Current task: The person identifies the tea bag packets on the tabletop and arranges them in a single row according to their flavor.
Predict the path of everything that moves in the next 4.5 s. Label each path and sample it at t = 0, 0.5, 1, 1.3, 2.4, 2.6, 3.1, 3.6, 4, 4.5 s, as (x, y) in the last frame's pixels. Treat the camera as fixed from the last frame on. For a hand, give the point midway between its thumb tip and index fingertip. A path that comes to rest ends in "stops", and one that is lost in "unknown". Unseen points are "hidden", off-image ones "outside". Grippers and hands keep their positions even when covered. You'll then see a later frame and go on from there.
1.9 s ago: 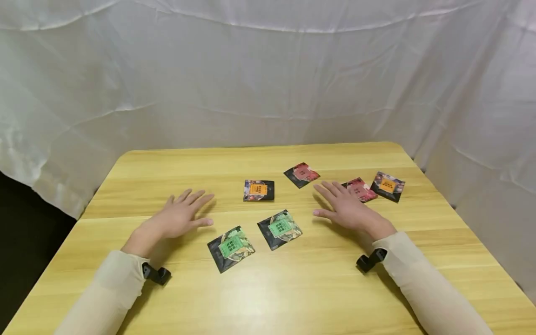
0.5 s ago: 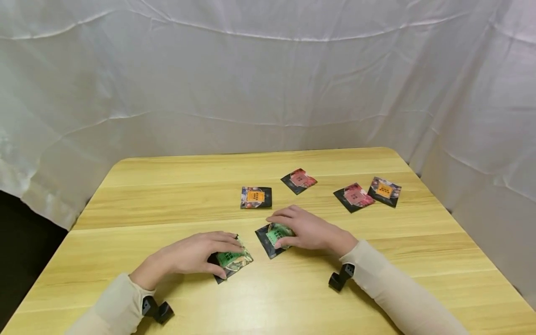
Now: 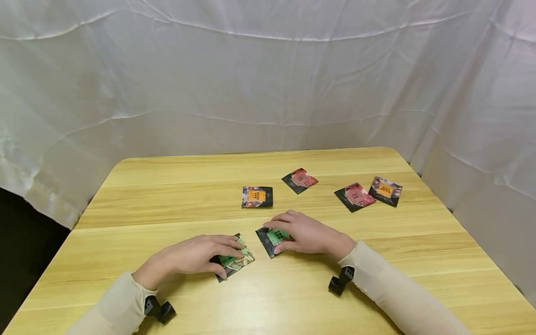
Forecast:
green tea bag packet: (230, 257) (229, 256) (222, 248) (215, 238) (184, 212) (179, 211) (175, 208) stops
left hand: (238, 266) (235, 263) (230, 256) (224, 244) (194, 212) (190, 210) (185, 208) (181, 208) stops

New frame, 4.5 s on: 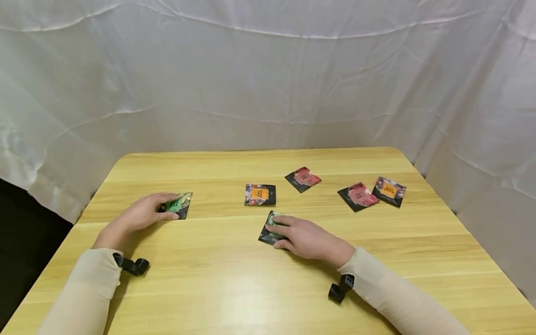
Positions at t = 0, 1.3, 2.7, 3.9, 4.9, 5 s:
green tea bag packet: (278, 230) (242, 221) (216, 208) (205, 205) stops
right hand: (272, 237) (235, 228) (207, 211) (196, 208) (208, 201) (213, 199)

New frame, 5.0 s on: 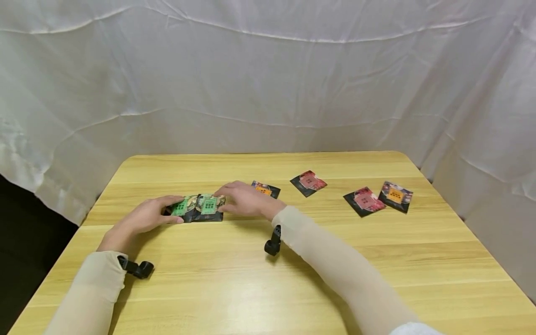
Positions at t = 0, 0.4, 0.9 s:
right hand: (218, 202) (237, 194) unknown

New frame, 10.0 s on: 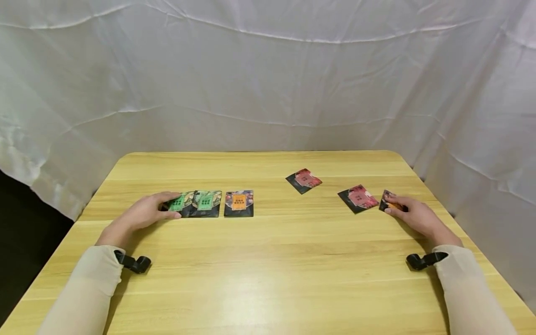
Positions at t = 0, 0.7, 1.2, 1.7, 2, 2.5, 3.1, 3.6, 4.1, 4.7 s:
orange tea bag packet: (395, 204) (391, 219) (375, 227) (355, 224) (341, 223) (319, 219) (303, 212) (287, 208) (279, 204) (273, 203)
right hand: (387, 202) (381, 218) (365, 227) (347, 225) (334, 224) (313, 221) (295, 215) (279, 210) (270, 205) (264, 203)

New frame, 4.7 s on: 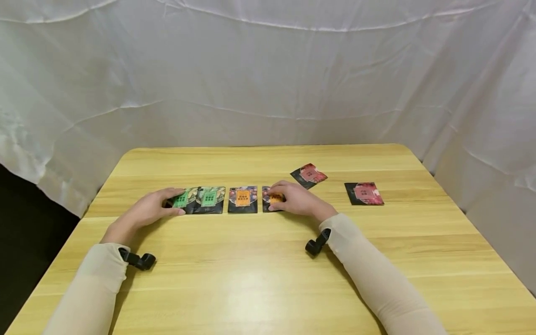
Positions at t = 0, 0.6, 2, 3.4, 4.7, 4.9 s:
red tea bag packet: (309, 176) (309, 176) (309, 176) (308, 177) (310, 191) (310, 194)
right hand: (268, 200) (264, 201) (284, 181) (303, 175) (302, 194) (302, 197)

